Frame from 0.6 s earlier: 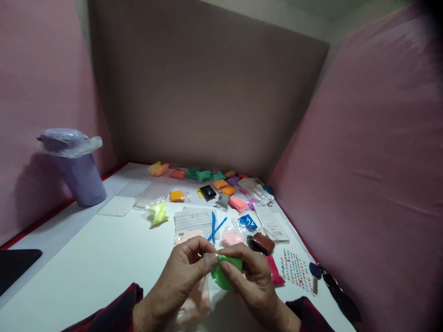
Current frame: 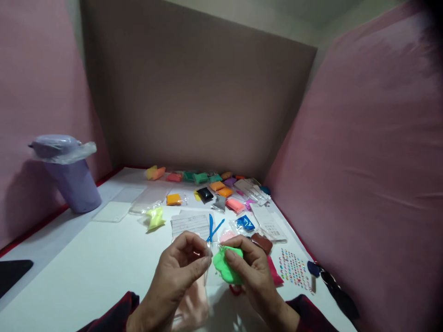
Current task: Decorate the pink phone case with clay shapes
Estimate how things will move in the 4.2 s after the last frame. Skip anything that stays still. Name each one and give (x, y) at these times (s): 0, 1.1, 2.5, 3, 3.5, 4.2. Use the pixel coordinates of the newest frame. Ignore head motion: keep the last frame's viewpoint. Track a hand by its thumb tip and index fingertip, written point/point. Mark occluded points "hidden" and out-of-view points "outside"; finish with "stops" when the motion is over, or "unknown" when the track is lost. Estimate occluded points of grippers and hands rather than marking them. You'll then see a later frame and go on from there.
left hand: (213, 258)/(206, 255) (219, 262)/(218, 269) (220, 265)/(215, 278) (217, 263)/(219, 263) (216, 263)/(219, 275) (217, 263)/(214, 273)

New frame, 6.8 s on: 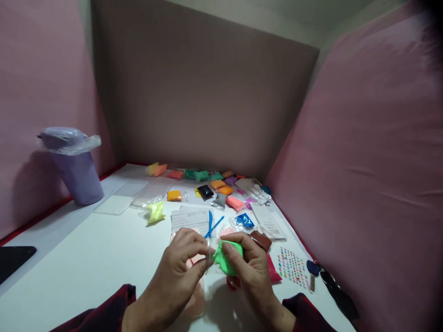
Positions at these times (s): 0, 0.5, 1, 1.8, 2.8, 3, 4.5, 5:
small piece of green clay: hidden hidden (205, 255) (204, 257) (195, 250) (193, 248) (197, 251) (198, 257)
left hand: (215, 257)/(218, 261) (212, 261)/(213, 269) (219, 254)/(211, 266) (219, 256)/(208, 269) (202, 238)/(205, 238) (208, 248)/(214, 249) (212, 250)/(210, 250) (211, 257)/(208, 265)
right hand: (225, 243)/(222, 244) (224, 244)/(222, 246) (225, 252)/(221, 247) (223, 255)/(220, 249) (229, 238)/(226, 238) (230, 236)/(225, 238) (229, 247)/(228, 245) (225, 254)/(223, 249)

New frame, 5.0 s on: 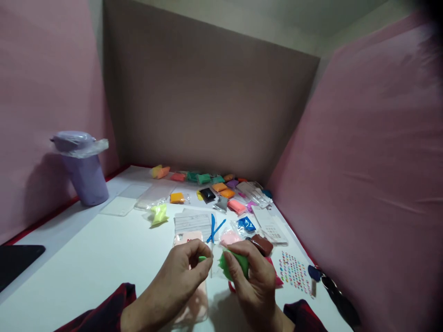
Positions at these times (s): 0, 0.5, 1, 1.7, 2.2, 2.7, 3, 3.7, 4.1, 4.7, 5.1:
bag of bright green clay: (233, 265) (232, 265) (240, 258) (240, 259) (241, 259) (241, 259) (242, 259) (240, 259) (236, 264) (235, 265) (232, 267)
small piece of green clay: (202, 259) (202, 261) hidden hidden hidden (204, 253) (200, 248) (195, 254) (193, 260) (192, 263) (190, 262)
left hand: (214, 259)/(211, 267) (213, 261)/(213, 267) (218, 254)/(213, 260) (205, 260)/(207, 261) (218, 249)/(208, 262) (215, 257)/(215, 251) (216, 248)/(215, 258) (216, 247)/(213, 257) (221, 256)/(214, 269) (218, 259)/(212, 273) (215, 259)/(207, 274)
right hand: (228, 256)/(226, 252) (229, 256)/(226, 251) (237, 241)/(239, 248) (240, 242)/(240, 246) (240, 242)/(240, 245) (240, 241)/(240, 245) (240, 242)/(240, 244) (239, 243)/(239, 246) (234, 248)/(234, 251) (233, 250)/(233, 255) (231, 254)/(232, 253)

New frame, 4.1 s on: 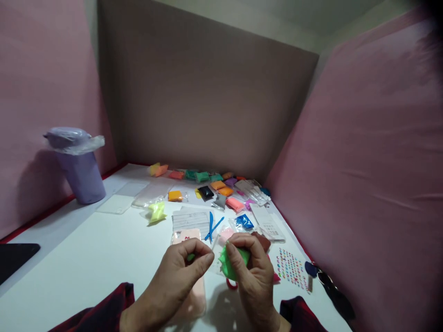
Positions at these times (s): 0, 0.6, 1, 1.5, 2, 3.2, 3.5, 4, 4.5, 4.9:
bag of bright green clay: (233, 261) (232, 262) (230, 264) (220, 277) (215, 284) (211, 277) (211, 279) (210, 283) stops
left hand: (218, 253)/(211, 266) (215, 256)/(209, 270) (213, 256)/(204, 271) (209, 261)/(207, 276) (213, 255)/(207, 268) (217, 256)/(211, 269) (217, 257)/(212, 269) stops
right hand: (231, 245)/(232, 248) (230, 247)/(231, 252) (228, 251)/(229, 250) (219, 266)/(220, 267) (222, 260)/(222, 264) (221, 260)/(221, 264) (222, 258)/(222, 267) (220, 262)/(220, 269) (219, 264)/(219, 272) (220, 261)/(220, 268)

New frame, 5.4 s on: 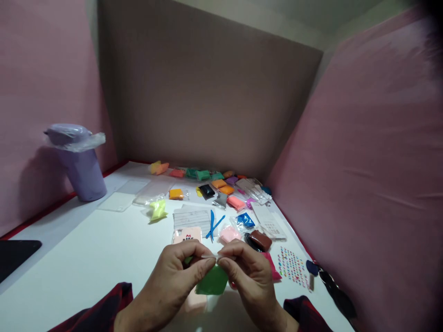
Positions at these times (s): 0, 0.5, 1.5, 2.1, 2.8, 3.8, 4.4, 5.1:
bag of bright green clay: (212, 279) (212, 282) (211, 279) (248, 219) (245, 217) stops
small piece of green clay: (188, 261) (189, 262) (190, 249) hidden hidden hidden (120, 255) hidden
left hand: (217, 258)/(213, 271) (219, 259)/(216, 268) (216, 256)/(214, 268) (176, 219)/(173, 219) (156, 231)/(156, 235) (153, 236)/(150, 247) (127, 245)/(125, 258) outside/(146, 271)
right hand: (222, 259)/(220, 263) (222, 260)/(220, 267) (222, 256)/(223, 265) (261, 205)/(259, 213) (228, 236)/(222, 231) (233, 233)/(227, 229) (232, 234)/(227, 230) (230, 238)/(224, 234)

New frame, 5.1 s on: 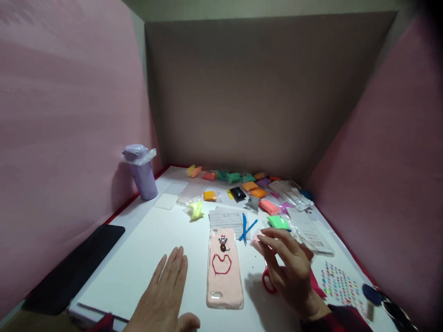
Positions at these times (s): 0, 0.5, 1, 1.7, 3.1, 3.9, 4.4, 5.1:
small piece of green clay: hidden hidden hidden (174, 239) hidden (173, 264) (156, 280) (179, 271)
left hand: (192, 309)/(191, 258) (189, 260)/(180, 234) (187, 245)/(177, 222) (178, 214)/(176, 211) (188, 291)/(179, 247) unknown
right hand: (264, 243)/(258, 239) (264, 245)/(257, 240) (264, 245)/(258, 241) (263, 247)/(256, 242) (261, 249)/(253, 245) (259, 251)/(252, 248) (259, 252)/(250, 249) (251, 264)/(250, 269)

